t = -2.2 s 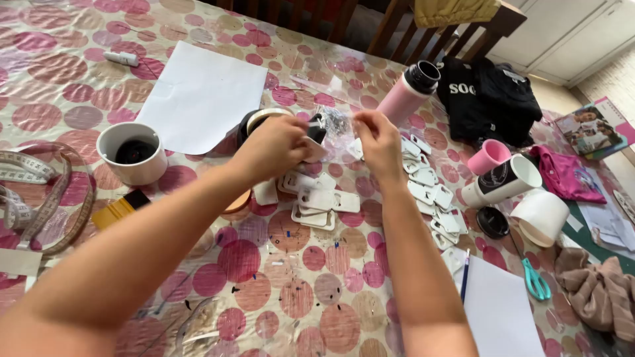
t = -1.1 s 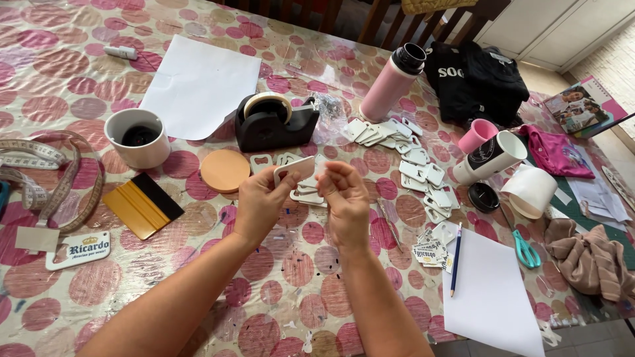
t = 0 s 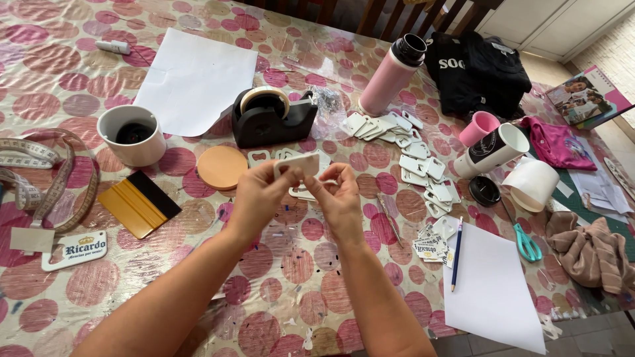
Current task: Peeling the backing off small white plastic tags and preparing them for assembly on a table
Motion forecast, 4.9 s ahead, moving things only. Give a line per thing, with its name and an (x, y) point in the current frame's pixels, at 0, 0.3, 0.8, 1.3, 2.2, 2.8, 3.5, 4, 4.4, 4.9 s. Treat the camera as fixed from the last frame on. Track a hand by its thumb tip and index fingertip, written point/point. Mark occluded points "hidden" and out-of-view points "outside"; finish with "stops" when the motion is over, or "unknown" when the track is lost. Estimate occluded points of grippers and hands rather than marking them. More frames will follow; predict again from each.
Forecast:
white plastic bottle-opener tag: (299, 165) (300, 168) (302, 181) (321, 190) (313, 170) stops
white plastic bottle-opener tag: hidden hidden hidden hidden hidden (443, 228) (456, 209) (340, 248) (306, 235) (291, 224)
left hand: (299, 169)/(302, 171) (305, 170)/(300, 177) (311, 181)/(302, 187) (315, 197)/(314, 200) (308, 184)/(294, 147) (343, 225)/(337, 186) (344, 256)/(346, 221) (340, 243)/(341, 224) (301, 237)/(299, 219) (288, 225)/(286, 210)
right hand: (308, 177)/(325, 176) (309, 183)/(311, 178) (313, 197)/(314, 170) (323, 199)/(327, 200) (402, 187)/(408, 175) (436, 236)/(451, 227) (463, 209)/(470, 208) (417, 245)/(415, 231) (418, 257)/(420, 248) (418, 255)/(419, 254)

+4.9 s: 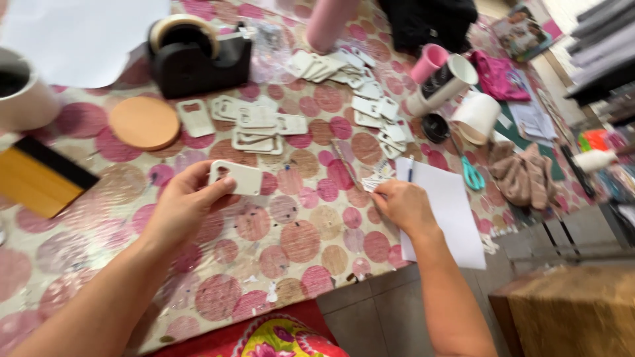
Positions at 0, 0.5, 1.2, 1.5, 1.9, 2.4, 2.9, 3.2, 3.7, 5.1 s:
white plastic bottle-opener tag: (236, 178) (235, 175) (224, 172) (216, 164) (222, 162) (231, 164) stops
small printed paper label: (375, 183) (383, 154) (262, 143) (265, 141) (257, 151) (238, 164) stops
left hand: (232, 179)/(229, 163) (220, 170)/(222, 157) (221, 178)/(223, 160) (213, 184)/(216, 169) (208, 164)/(208, 169) (220, 169)/(217, 146) stops
right hand: (373, 195)/(375, 194) (381, 167)/(386, 166) (273, 154)/(276, 132) (272, 149)/(276, 145) (268, 151)/(269, 143) (250, 164)/(259, 150) (246, 170)/(255, 156) (248, 169)/(261, 159) (248, 167)/(264, 160) (257, 164)/(273, 153)

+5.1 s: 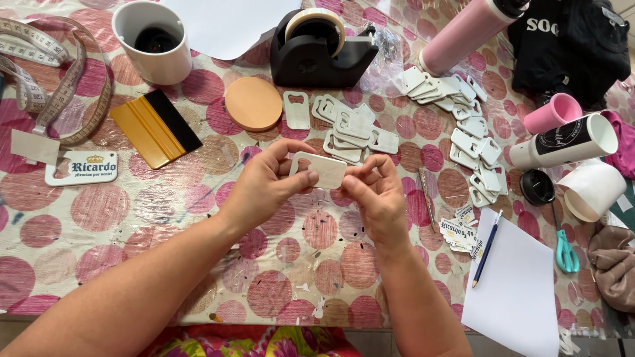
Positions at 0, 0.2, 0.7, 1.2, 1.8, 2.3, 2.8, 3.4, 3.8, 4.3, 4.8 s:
right hand: (349, 177)/(367, 170) (345, 178)/(366, 172) (343, 178)/(369, 175) (341, 179)/(367, 175) (342, 178)/(362, 180) (342, 178)/(359, 181) (340, 179)/(359, 182) (341, 180)/(362, 182) (353, 174)/(364, 173) stops

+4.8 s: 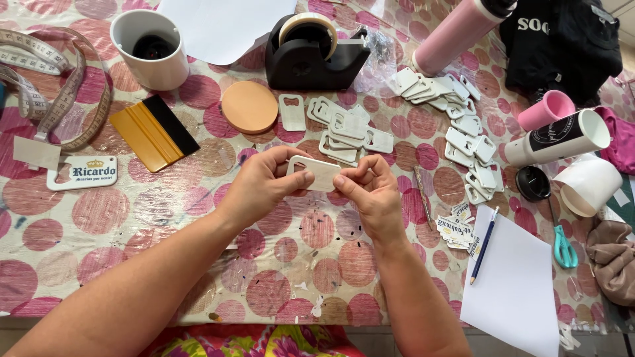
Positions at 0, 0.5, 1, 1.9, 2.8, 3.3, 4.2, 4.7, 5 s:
white plastic bottle-opener tag: (314, 174) (314, 172) (318, 177) (328, 93) (332, 87) (335, 84) (340, 122) stops
small printed paper label: (321, 176) (322, 174) (325, 179) hidden hidden (345, 85) (347, 122) (349, 124) (349, 126)
piece of clear tape: hidden hidden hidden hidden (360, 46) (395, 76) (360, 118) (362, 122) (362, 125)
left hand: (309, 174)/(311, 159) (310, 173)/(312, 157) (314, 179)/(316, 161) (321, 101)/(319, 94) (341, 64)/(336, 65) (350, 89)/(344, 82) (350, 124)/(345, 122) (348, 127)/(346, 123) (350, 131)/(348, 127)
right hand: (339, 176)/(359, 173) (340, 176)/(354, 176) (334, 180)/(354, 173) (360, 64)/(366, 51) (369, 56)/(367, 59) (396, 78)/(421, 41) (358, 128)/(384, 128) (356, 132)/(383, 131) (353, 135)/(378, 135)

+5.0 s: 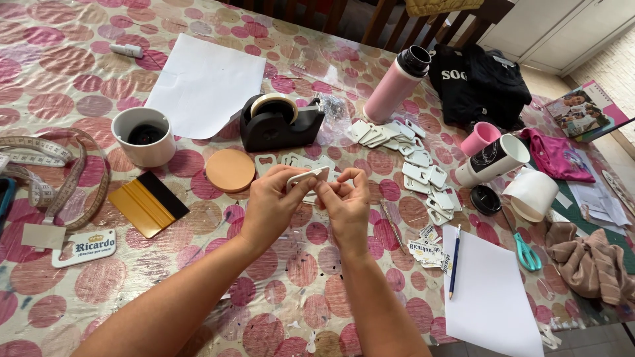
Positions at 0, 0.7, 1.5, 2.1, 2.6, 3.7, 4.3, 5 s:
white plastic bottle-opener tag: (308, 177) (312, 188) (316, 192) (325, 197) (348, 170) (343, 175) stops
white plastic bottle-opener tag: hidden hidden hidden hidden hidden (374, 198) (332, 225) (302, 230)
small printed paper label: (314, 176) (319, 188) (322, 192) (338, 178) (348, 170) (345, 176) stops
small printed paper label: hidden hidden hidden hidden hidden hidden (419, 243) (365, 221)
left hand: (313, 180)/(312, 176) (316, 183)/(311, 188) (322, 186)/(314, 190) (327, 203)/(324, 202) (324, 210)/(322, 195) (343, 240)/(350, 211) (324, 241)/(333, 206) (295, 235)/(298, 217)
right hand: (318, 182)/(338, 179) (327, 193)/(324, 186) (338, 192)/(325, 188) (336, 195)/(330, 196) (353, 163)/(350, 159) (391, 198)/(386, 190) (412, 247)/(428, 240) (369, 233)/(372, 219)

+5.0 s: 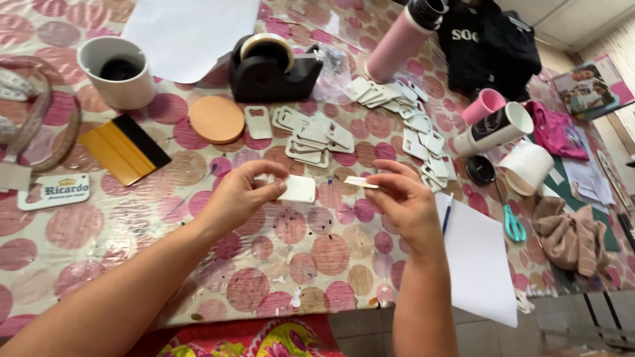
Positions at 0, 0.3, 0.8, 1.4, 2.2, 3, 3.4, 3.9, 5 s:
white plastic bottle-opener tag: (293, 188) (283, 180) (284, 169) (284, 172) stops
small printed paper label: (360, 182) (319, 163) (291, 170) (291, 173) stops
left hand: (284, 192)/(289, 174) (276, 175)/(275, 177) (269, 162)/(279, 149) (283, 184)/(280, 154) (278, 174)/(279, 165) stops
right hand: (363, 195)/(367, 181) (327, 161)/(327, 149) (303, 178)/(309, 166) (300, 176)/(310, 162) (301, 181)/(310, 167) stops

